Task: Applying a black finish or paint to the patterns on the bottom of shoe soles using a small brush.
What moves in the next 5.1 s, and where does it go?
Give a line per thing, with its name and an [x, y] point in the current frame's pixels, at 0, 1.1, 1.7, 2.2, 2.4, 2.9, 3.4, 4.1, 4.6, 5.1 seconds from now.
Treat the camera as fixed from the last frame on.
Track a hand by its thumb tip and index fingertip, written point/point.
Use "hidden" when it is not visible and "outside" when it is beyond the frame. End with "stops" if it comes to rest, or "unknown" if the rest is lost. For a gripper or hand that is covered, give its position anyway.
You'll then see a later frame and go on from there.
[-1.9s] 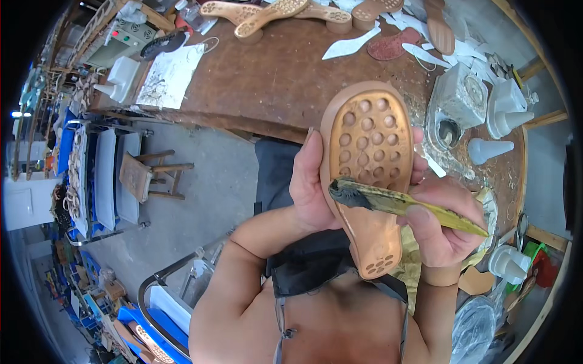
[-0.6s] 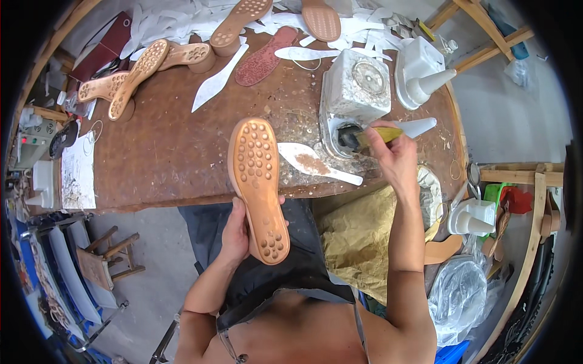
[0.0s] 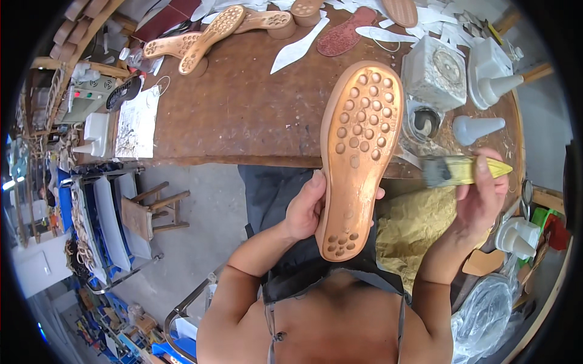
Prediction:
yellow-handled brush: [463, 170] [371, 282] [332, 320] [316, 314] [325, 298] [316, 324] [427, 203] [445, 130] [424, 32] [529, 59]
tan heeled shoe sole: [358, 162] [343, 199] [338, 223] [330, 237] [332, 243] [337, 257] [323, 204] [231, 162] hidden hidden
left hand: [314, 167]/[366, 166] [296, 186]/[366, 180] [309, 190]/[367, 193] [311, 198]/[354, 205] [314, 204]/[355, 207] [328, 219]/[362, 227] [308, 171]/[349, 183] [242, 187]/[226, 139] unknown
right hand: [480, 160]/[472, 149] [377, 289]/[396, 277] [335, 320]/[341, 317] [309, 326]/[328, 307] [325, 307]/[339, 283] [319, 332]/[318, 322] [421, 226]/[416, 204] [453, 128]/[455, 125] [437, 14]/[432, 19] unknown

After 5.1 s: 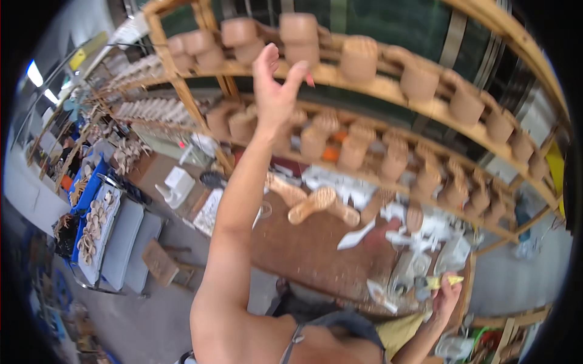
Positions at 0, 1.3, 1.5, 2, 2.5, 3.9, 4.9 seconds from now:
yellow-handled brush: [437, 283] [408, 289] [408, 290] [410, 292] [415, 303] [384, 326] [369, 333]
tan heeled shoe sole: [312, 206] [329, 279] [348, 282] [361, 289] [361, 299] [373, 314] [368, 318]
left hand: [306, 75]/[280, 57] [328, 287]/[336, 263] [346, 294]/[341, 257] [352, 311]/[339, 279] [335, 305]/[351, 296] [334, 316]/[361, 315] [342, 313]/[360, 304]
right hand: [445, 278]/[444, 276] [411, 289]/[412, 288] [409, 289]/[411, 288] [410, 291]/[411, 289] [419, 299]/[418, 297] [384, 327]/[390, 322] [371, 334]/[376, 328]

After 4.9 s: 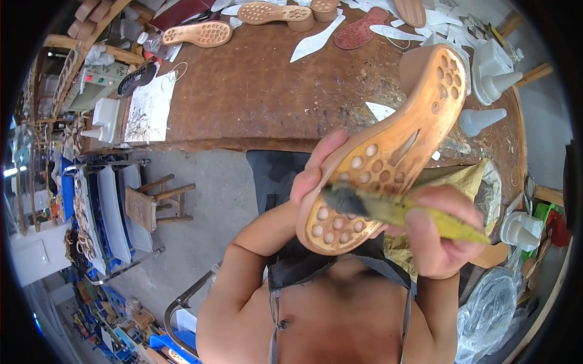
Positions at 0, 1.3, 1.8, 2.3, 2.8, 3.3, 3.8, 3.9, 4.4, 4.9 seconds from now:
yellow-handled brush: [401, 211] [419, 247] [448, 164] [403, 193] [406, 218] [451, 113] [455, 115] [453, 117] [465, 153] [485, 142]
tan heeled shoe sole: [387, 159] [409, 209] [358, 166] [362, 175] [356, 165] [349, 178] [349, 139] [352, 136] [398, 148] [416, 170]
left hand: [304, 157]/[356, 130] [381, 259]/[401, 174] [294, 136]/[366, 103] [285, 138]/[377, 107] [290, 126]/[373, 102] [322, 177]/[360, 179] [326, 141]/[355, 143] [327, 136]/[358, 138] [362, 146]/[395, 146] [378, 177]/[413, 167]
right hand: [408, 214]/[419, 191] [420, 250]/[427, 237] [463, 162]/[464, 145] [397, 197]/[409, 176] [403, 218]/[416, 200] [453, 109]/[453, 109] [456, 110]/[456, 110] [457, 113]/[457, 113] [482, 143]/[476, 135] [501, 146]/[502, 129]

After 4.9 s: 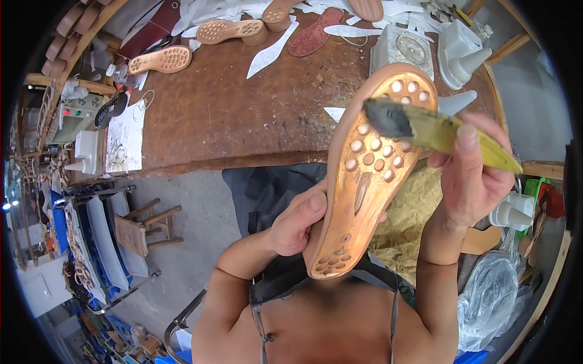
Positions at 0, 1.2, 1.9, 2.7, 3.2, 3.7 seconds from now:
yellow-handled brush: [439, 133] [343, 279] [324, 277] [398, 145] [417, 128] [378, 84]
tan heeled shoe sole: [366, 175] [330, 166] [344, 201] [292, 151] [207, 156] hidden
left hand: [319, 190]/[368, 171] [287, 146]/[344, 138] [321, 161]/[352, 173] [251, 123]/[312, 135] [213, 187]/[198, 139] unknown
right hand: [460, 134]/[460, 113] [345, 286]/[354, 274] [328, 297]/[330, 278] [408, 145]/[400, 129] [421, 124]/[419, 117] [382, 77]/[382, 76]

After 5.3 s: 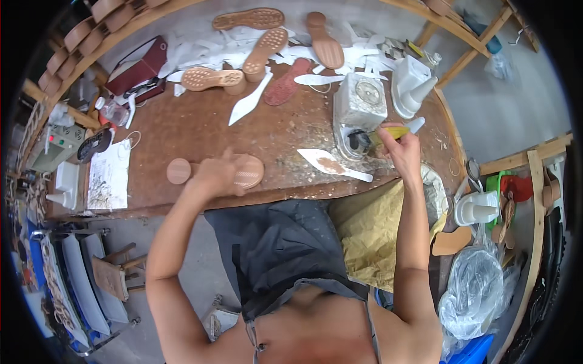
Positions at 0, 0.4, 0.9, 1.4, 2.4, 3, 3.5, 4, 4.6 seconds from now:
yellow-handled brush: [379, 136] [373, 139] [384, 141] [397, 154] [381, 192] [344, 229] [341, 222] [386, 184] [370, 139]
tan heeled shoe sole: [217, 171] [258, 126] [290, 144] [301, 169] [323, 199] [308, 197] [305, 202] [317, 180] [295, 153]
left hand: [239, 194]/[243, 156] [255, 175]/[225, 107] [292, 200]/[238, 151] [255, 203]/[281, 186] [249, 240]/[290, 218] [258, 207]/[312, 204] [257, 206]/[314, 193] [324, 230]/[281, 172] [302, 206]/[254, 169]
right hand: [383, 132]/[382, 130] [373, 137]/[375, 134] [382, 138]/[383, 136] [403, 143]/[400, 139] [390, 191]/[394, 174] [344, 238]/[358, 217] [351, 219]/[352, 205] [397, 172]/[394, 164] [371, 134]/[372, 133]

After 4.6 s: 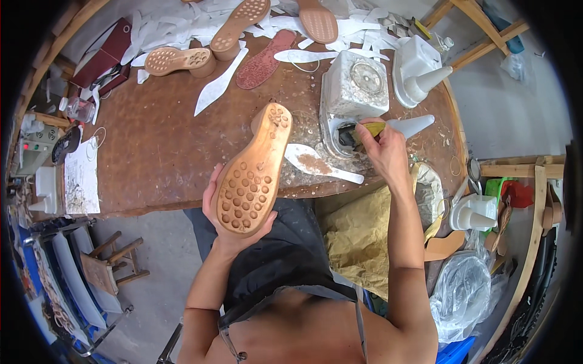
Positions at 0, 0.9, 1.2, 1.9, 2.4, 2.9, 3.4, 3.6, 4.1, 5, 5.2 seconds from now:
yellow-handled brush: [363, 133] [342, 232] [312, 268] [291, 326] [307, 338] [330, 333] [321, 247] [302, 265] [314, 297] [364, 132] [372, 136]
tan heeled shoe sole: [255, 171] [272, 193] [284, 211] [271, 270] [297, 291] [310, 292] [270, 264] [270, 275] [263, 265] [274, 205] [264, 187]
left hand: [275, 217]/[212, 180] [274, 269]/[235, 184] [202, 244]/[268, 198] [275, 313]/[208, 245] [302, 323]/[259, 279] [303, 322]/[284, 267] [195, 247]/[265, 192] [193, 251]/[262, 199] [177, 243]/[272, 186] [253, 217]/[278, 203] [243, 197]/[269, 184]
right hand: [363, 127]/[365, 125] [357, 223]/[359, 205] [320, 266]/[324, 242] [295, 326]/[301, 319] [314, 344]/[316, 337] [337, 339]/[337, 330] [327, 246]/[328, 226] [306, 266]/[310, 250] [311, 297]/[318, 289] [362, 128]/[364, 124] [372, 132]/[373, 129]

